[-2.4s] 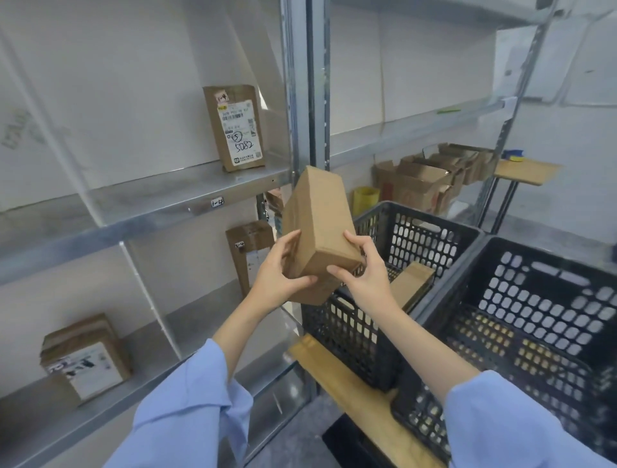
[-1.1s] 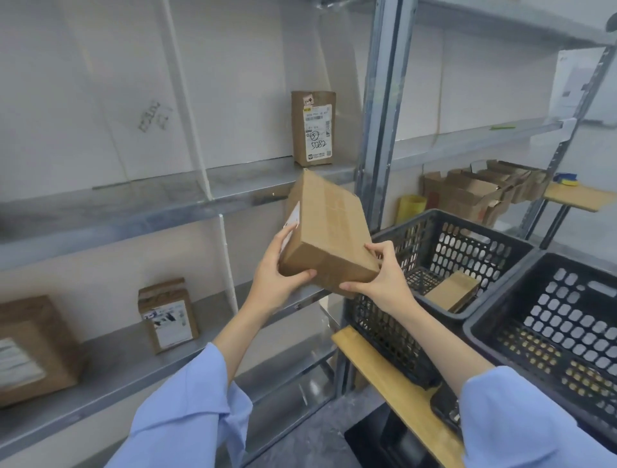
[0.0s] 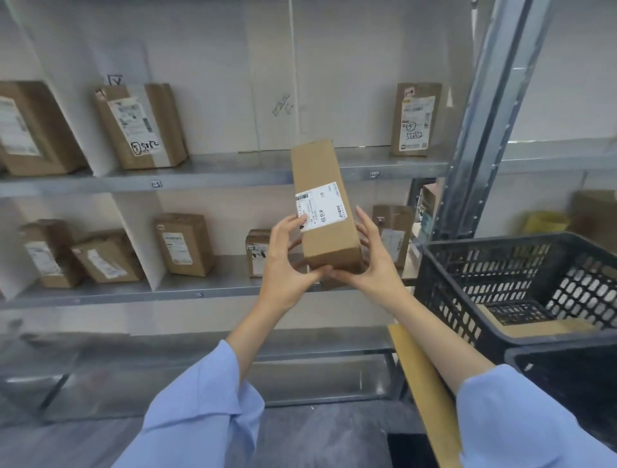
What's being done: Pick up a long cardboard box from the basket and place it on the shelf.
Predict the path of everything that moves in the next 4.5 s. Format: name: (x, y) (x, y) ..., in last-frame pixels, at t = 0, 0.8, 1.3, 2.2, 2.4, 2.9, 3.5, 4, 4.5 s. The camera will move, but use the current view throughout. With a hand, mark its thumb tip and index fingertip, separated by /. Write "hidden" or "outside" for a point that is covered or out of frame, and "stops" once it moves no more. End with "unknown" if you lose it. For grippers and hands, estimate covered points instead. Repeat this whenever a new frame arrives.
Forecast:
taped cardboard box with red sticker: (325, 207) (295, 220) (265, 205) (231, 235) (223, 238) (241, 295) (243, 312) (235, 297) (231, 275)
left hand: (330, 266)/(307, 219) (282, 292)/(262, 243) (246, 286)/(207, 233) (208, 299)/(162, 249) (208, 305)/(175, 257) (216, 304)/(214, 261) (214, 316)/(204, 272) (191, 290)/(167, 256) (184, 278)/(155, 251)
right hand: (326, 269)/(357, 208) (290, 288)/(320, 223) (284, 280)/(307, 224) (238, 284)/(259, 233) (235, 286)/(253, 235) (238, 306)/(244, 249) (238, 298)/(228, 257) (250, 269)/(268, 232) (238, 261)/(258, 225)

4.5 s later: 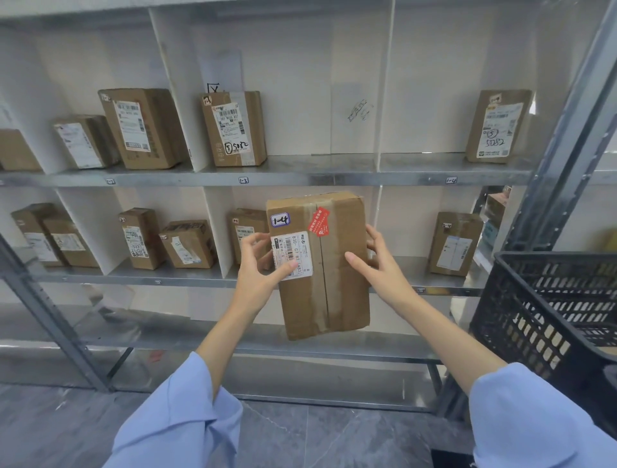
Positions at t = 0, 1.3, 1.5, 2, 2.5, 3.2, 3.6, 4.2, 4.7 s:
taped cardboard box with red sticker: (319, 265) (445, 127) (459, 104) (425, 109) (424, 114) stops
left hand: (295, 262)/(272, 236) (404, 161)/(392, 123) (399, 148)/(390, 121) (373, 161)/(359, 142) (372, 165)/(361, 146) (464, 218)/(465, 192) (579, 258)/(587, 228) outside (616, 334)/outside
right hand: (346, 250)/(360, 220) (443, 166)/(489, 122) (455, 141)/(500, 100) (424, 135)/(455, 100) (433, 134)/(457, 109) (573, 221)/(601, 196) outside outside outside

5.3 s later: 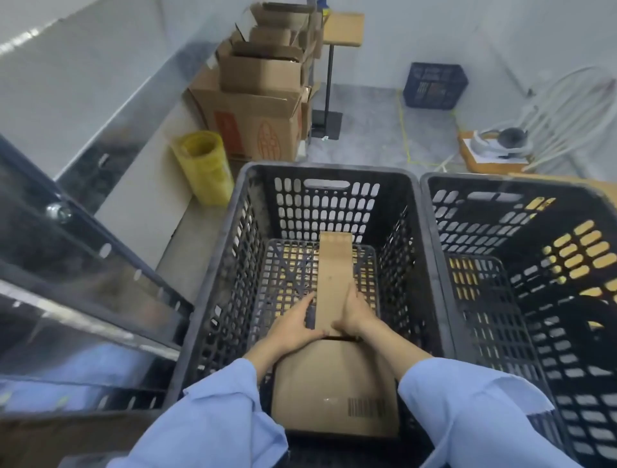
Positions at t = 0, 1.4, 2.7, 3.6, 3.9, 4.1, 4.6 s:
long narrow cardboard box: (335, 283) (310, 216) outside hidden hidden hidden hidden
left hand: (329, 331)/(314, 289) (324, 310)/(274, 230) outside unknown
right hand: (331, 325)/(357, 277) (319, 316)/(335, 210) outside unknown

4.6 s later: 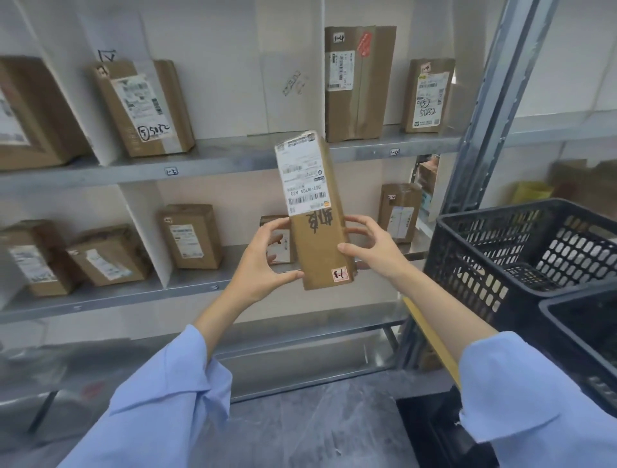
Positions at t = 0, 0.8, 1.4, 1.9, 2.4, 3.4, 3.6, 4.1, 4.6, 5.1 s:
long narrow cardboard box: (314, 210) (263, 231) (277, 223) (266, 224) (249, 210) (227, 166) (226, 153) (248, 74) (254, 82) (253, 85)
left hand: (308, 273)/(291, 219) (268, 256)/(215, 200) (244, 247)/(206, 213) (232, 261)/(204, 253) (234, 272)/(205, 257) (236, 234)/(207, 211) (239, 216)/(212, 194) (229, 170)/(211, 149) (209, 164)/(191, 145) (218, 167)/(201, 148)
right hand: (338, 242)/(344, 217) (311, 266)/(308, 232) (338, 223)/(354, 204) (321, 209)/(324, 181) (289, 174)/(290, 147) (237, 183)/(261, 144) (234, 190)/(255, 134) (247, 120)/(274, 72) (254, 118)/(271, 76) (260, 119)/(280, 89)

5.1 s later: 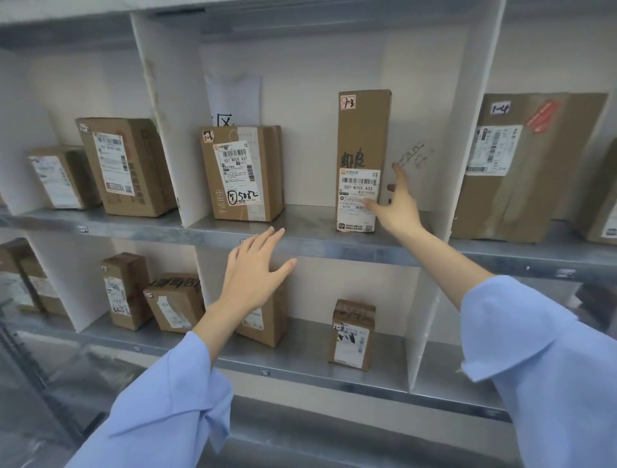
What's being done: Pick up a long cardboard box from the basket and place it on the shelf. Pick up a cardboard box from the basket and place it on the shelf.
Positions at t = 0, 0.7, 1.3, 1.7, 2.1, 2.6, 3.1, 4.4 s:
left hand: (293, 257)/(282, 227) (473, 369)/(460, 310) outside outside outside outside outside outside
right hand: (361, 199)/(395, 165) (548, 369)/(582, 317) outside outside outside outside outside outside

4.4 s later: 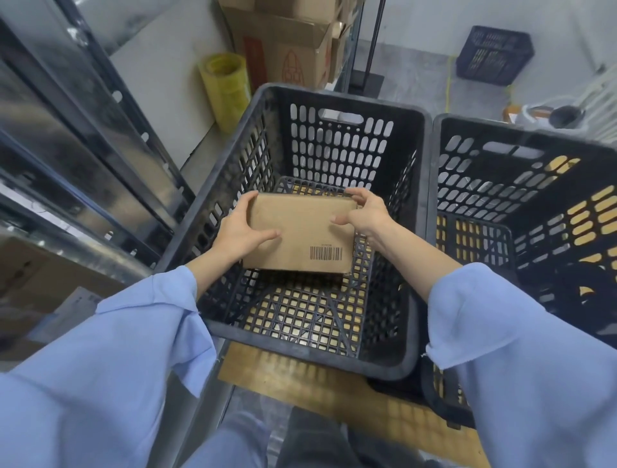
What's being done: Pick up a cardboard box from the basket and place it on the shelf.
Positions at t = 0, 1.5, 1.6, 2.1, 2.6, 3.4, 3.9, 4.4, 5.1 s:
wide cardboard box with printed barcode: (300, 233) hidden hidden hidden hidden hidden hidden hidden outside
left hand: (279, 229)/(259, 191) outside unknown
right hand: (330, 222)/(344, 191) (313, 375)/(297, 252) (272, 465)/(247, 333) unknown

